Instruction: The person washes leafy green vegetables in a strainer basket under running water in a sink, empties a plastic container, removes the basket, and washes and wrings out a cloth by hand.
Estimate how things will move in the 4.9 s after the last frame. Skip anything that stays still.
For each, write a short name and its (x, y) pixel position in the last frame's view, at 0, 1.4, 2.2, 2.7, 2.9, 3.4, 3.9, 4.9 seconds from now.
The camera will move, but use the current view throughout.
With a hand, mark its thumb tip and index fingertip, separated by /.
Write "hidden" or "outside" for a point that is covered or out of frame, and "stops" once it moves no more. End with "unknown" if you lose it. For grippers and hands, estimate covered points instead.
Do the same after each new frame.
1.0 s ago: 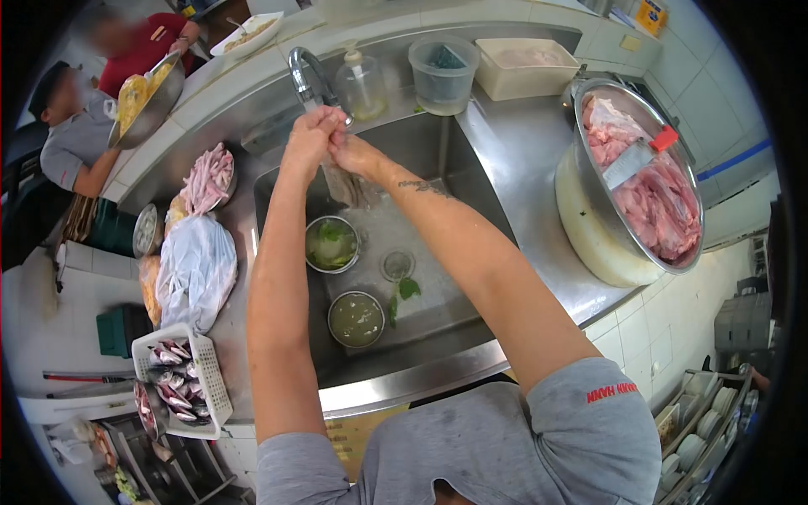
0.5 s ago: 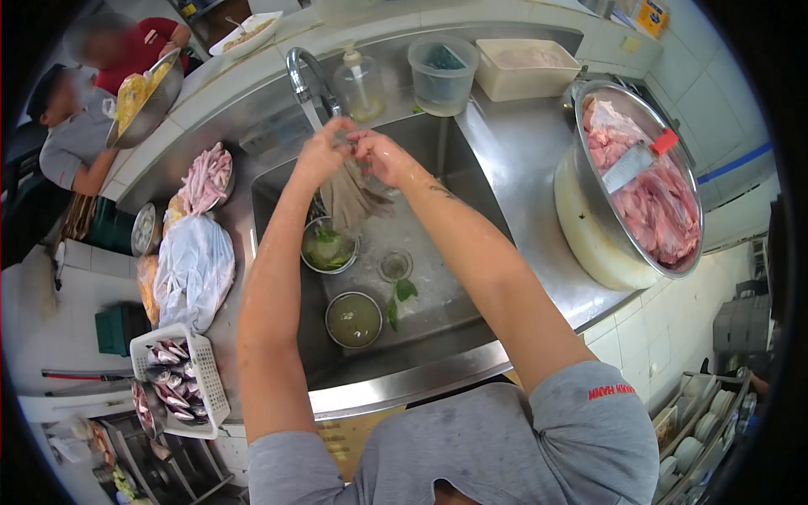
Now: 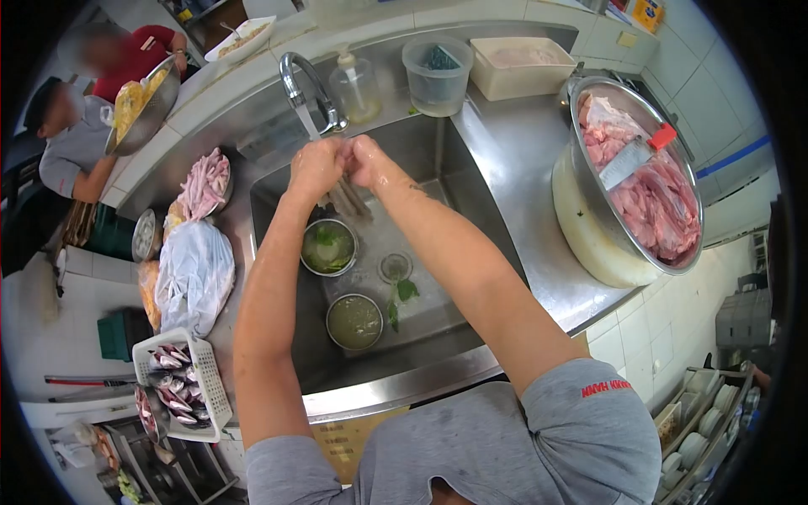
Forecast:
gray-beige cloth: (346, 193) (341, 190) (347, 192) (349, 190) (354, 194) (342, 171) (357, 189) (338, 196)
left hand: (340, 154)/(341, 150) (334, 145)/(333, 138) (326, 110)/(335, 116) (325, 142)/(333, 137) (336, 151)/(344, 144) (346, 186)/(335, 158) (345, 166)/(338, 164) (335, 125)/(332, 107)
right hand: (342, 150)/(333, 144) (344, 178)/(341, 166) (326, 168)/(331, 161) (327, 164)/(330, 160) (333, 171)/(340, 163) (338, 158)/(332, 152) (350, 153)/(346, 165) (341, 190)/(343, 185)

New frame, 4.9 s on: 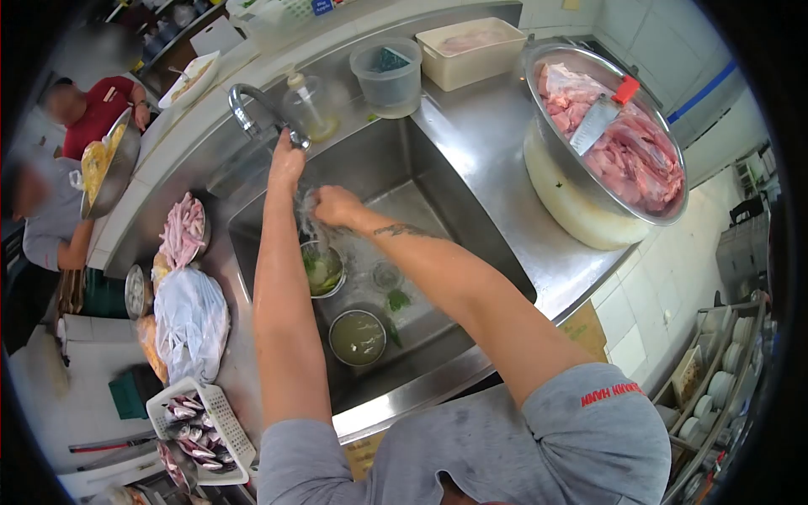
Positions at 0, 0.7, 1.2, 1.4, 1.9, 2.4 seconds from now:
gray-beige cloth: (313, 217) (369, 245) (366, 312) (364, 324) (369, 337) (354, 386)
left hand: (297, 147)/(290, 130) (365, 261)/(350, 233) (384, 313)/(386, 300) (392, 319)/(388, 314) (392, 330)/(384, 334) (370, 372)/(369, 370)
right hand: (315, 211)/(317, 206) (361, 214)/(353, 226) (350, 316)/(331, 304) (344, 332)/(320, 319) (340, 334)/(337, 336) (312, 399)/(302, 402)

